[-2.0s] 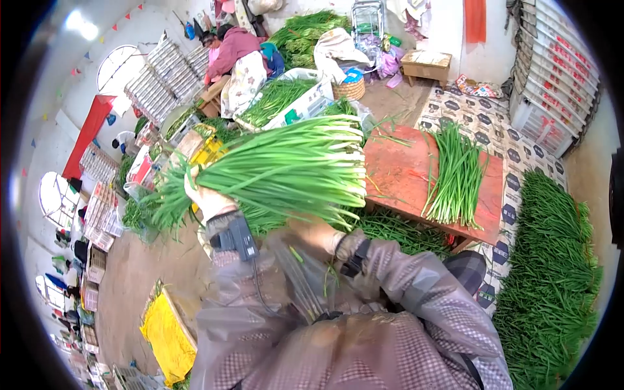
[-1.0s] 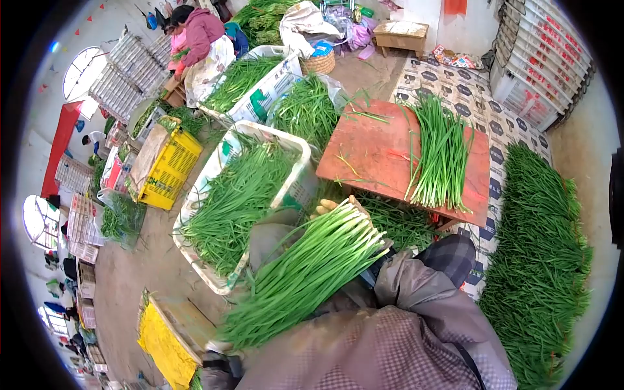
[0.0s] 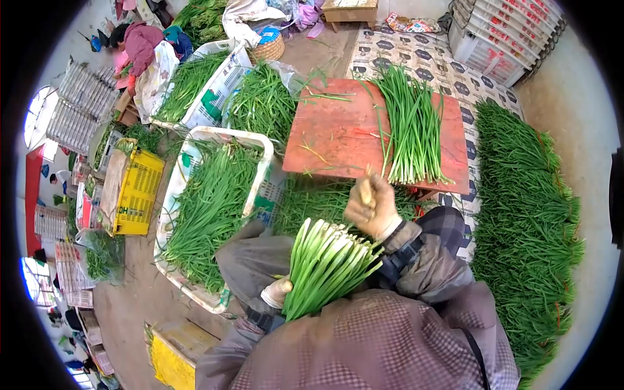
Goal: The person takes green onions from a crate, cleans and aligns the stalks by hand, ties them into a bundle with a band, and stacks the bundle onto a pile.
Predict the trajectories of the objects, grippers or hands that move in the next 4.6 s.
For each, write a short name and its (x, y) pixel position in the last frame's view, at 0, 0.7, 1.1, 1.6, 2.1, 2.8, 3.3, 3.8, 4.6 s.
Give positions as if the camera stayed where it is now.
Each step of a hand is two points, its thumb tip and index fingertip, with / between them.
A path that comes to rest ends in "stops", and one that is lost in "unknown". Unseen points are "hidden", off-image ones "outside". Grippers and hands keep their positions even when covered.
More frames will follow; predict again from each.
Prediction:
large bunch of green onions: (324, 268) (317, 273) (307, 263) (312, 267) (310, 268) (301, 271) (287, 271) (279, 278) (276, 298)
left hand: (287, 284)/(317, 270) (287, 284)/(316, 268) (278, 284)/(309, 260) (278, 290)/(310, 271) (274, 294)/(308, 273) (265, 298)/(298, 277) (256, 297)/(291, 270) (252, 298)/(298, 271) (264, 284)/(293, 255)
right hand: (375, 165)/(370, 194) (310, 250)/(288, 231) (356, 277)/(335, 233) (314, 222)/(313, 220) (304, 208)/(312, 206) (292, 226)/(296, 226) (352, 110)/(342, 103) (297, 305)/(286, 229) (281, 283)/(271, 224)

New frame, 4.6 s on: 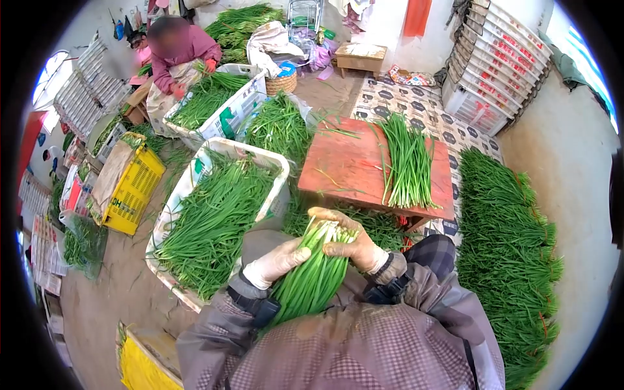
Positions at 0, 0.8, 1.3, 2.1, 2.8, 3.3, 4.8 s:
large bunch of green onions: (312, 273) (320, 263) (301, 160) (334, 144) (346, 170) (341, 169) (340, 181)
left hand: (310, 252)/(326, 240) (314, 230)/(315, 222) (190, 188)/(195, 179) (317, 176)/(344, 181) (338, 213)/(349, 217) (324, 209)/(348, 217) (324, 211)/(345, 216)
right hand: (324, 253)/(315, 208) (343, 208)/(345, 200) (317, 56)/(320, 48) (327, 231)/(319, 222) (353, 192)/(353, 181) (333, 189)/(331, 186) (373, 220)/(366, 222)

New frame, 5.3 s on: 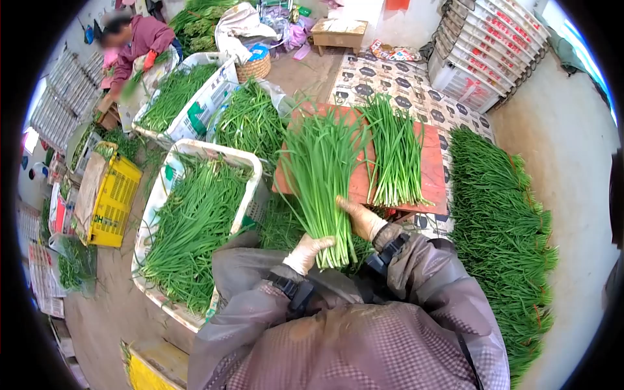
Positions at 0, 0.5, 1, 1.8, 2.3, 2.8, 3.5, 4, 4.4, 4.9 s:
large bunch of green onions: (325, 185) (338, 168) (348, 162) (333, 101) (406, 113) (401, 149) (392, 148) (394, 149) (397, 149) (389, 143)
left hand: (334, 239)/(336, 225) (351, 253)/(327, 215) (360, 240)/(341, 193) (352, 148)/(338, 121) (427, 101)/(419, 92) (407, 132)/(402, 140) (379, 161)/(372, 174) (397, 179)/(370, 157) (399, 177)/(366, 156) (401, 176)/(374, 151)
right hand: (338, 197)/(325, 201) (332, 221)/(325, 204) (339, 228)/(334, 201) (338, 155)/(340, 118) (412, 101)/(397, 103) (402, 142)/(413, 133) (399, 146)/(415, 130) (402, 137)/(414, 127) (423, 189)/(420, 194) (387, 178)/(383, 177)

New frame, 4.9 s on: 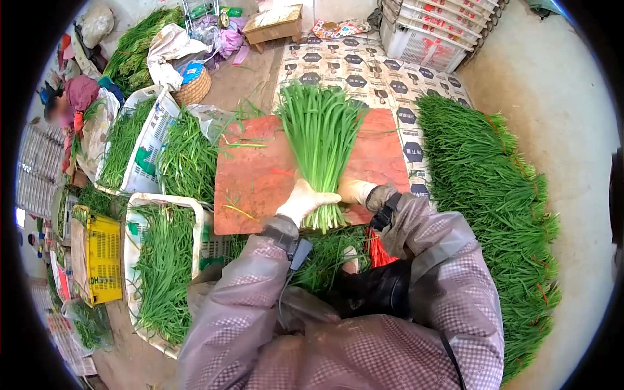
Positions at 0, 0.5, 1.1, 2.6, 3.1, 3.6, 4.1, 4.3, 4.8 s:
large bunch of green onions: (320, 154) (333, 152) (333, 152) (325, 152) (324, 152) (318, 143) stops
left hand: (337, 198)/(304, 169) (343, 200)/(303, 163) (339, 199)/(298, 165) (332, 196)/(310, 171) (324, 197)/(310, 174) (317, 193)/(308, 172) (273, 170)/(269, 170) (274, 172)/(271, 172) (270, 175)/(272, 170)
right hand: (328, 196)/(324, 194) (351, 211)/(349, 211) (353, 215)/(353, 210) (353, 164)/(344, 164) (335, 170)/(333, 167) (291, 171)/(289, 169) (286, 170)/(284, 164) (286, 170)/(282, 164) (285, 168)/(280, 160)

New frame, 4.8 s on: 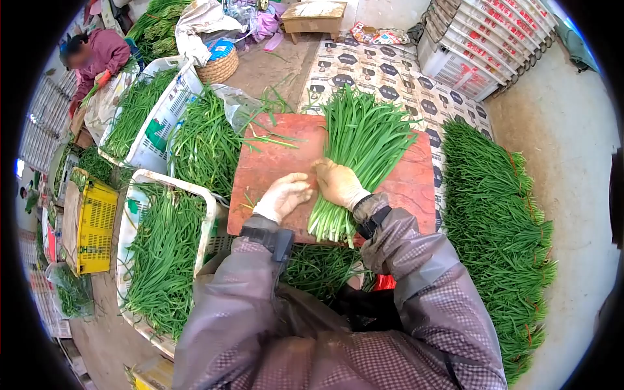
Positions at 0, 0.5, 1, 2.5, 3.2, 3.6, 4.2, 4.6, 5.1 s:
large bunch of green onions: (358, 161) (357, 161) (358, 161) (355, 167) (355, 173) (354, 174) (355, 182) (352, 189) (354, 197)
red tying band: (313, 176) (309, 177) (308, 181) (311, 186) (313, 194) (304, 195) (306, 196) (295, 197) (297, 215)
left hand: (302, 183)/(305, 177) (300, 181)/(301, 172) (299, 182)/(305, 177) (335, 221)/(316, 185) (315, 223)/(290, 171) (303, 220)/(290, 177) (301, 225)/(285, 174) (298, 229)/(288, 193) (299, 224)/(296, 189)
right hand: (320, 178)/(316, 168) (315, 182)/(315, 178) (315, 183)/(312, 176) (306, 185)/(304, 191) (296, 162)/(291, 165) (288, 160)/(279, 160) (292, 157)/(284, 157) (281, 173)/(273, 174) (292, 280)/(285, 273)

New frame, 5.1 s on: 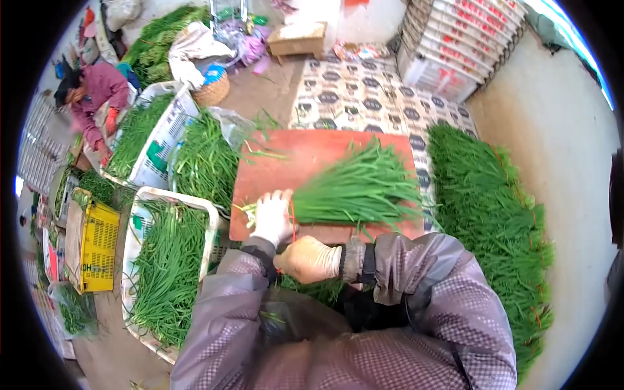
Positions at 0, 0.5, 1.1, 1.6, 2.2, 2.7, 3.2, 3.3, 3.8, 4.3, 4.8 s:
large bunch of green onions: (341, 195) (340, 197) (337, 195) (319, 199) (285, 202) (213, 331) (235, 327) (234, 325) (238, 333) (238, 320) (236, 307)
red tying band: (293, 216) (302, 227) (299, 221) (296, 216) (275, 203) (207, 305) (223, 303) (227, 305) (236, 316) (239, 307) hidden
left hand: (294, 223)/(290, 192) (294, 224)/(289, 192) (296, 222)/(289, 192) (282, 242)/(258, 197) (247, 256)/(200, 215) (208, 330)/(177, 292) (222, 320)/(196, 292) (223, 318)/(198, 290) (233, 328)/(200, 295) (240, 317)/(201, 284) (235, 297)/(201, 269)
right hand: (291, 271)/(284, 265) (332, 275)/(338, 273) (389, 197)/(392, 210) (331, 227)/(307, 179) (308, 221)/(300, 183) (248, 311)/(210, 266) (177, 243)/(170, 219) (185, 281)/(173, 263) (180, 328)/(170, 309) (64, 292)/(79, 276) (228, 368)/(188, 345)

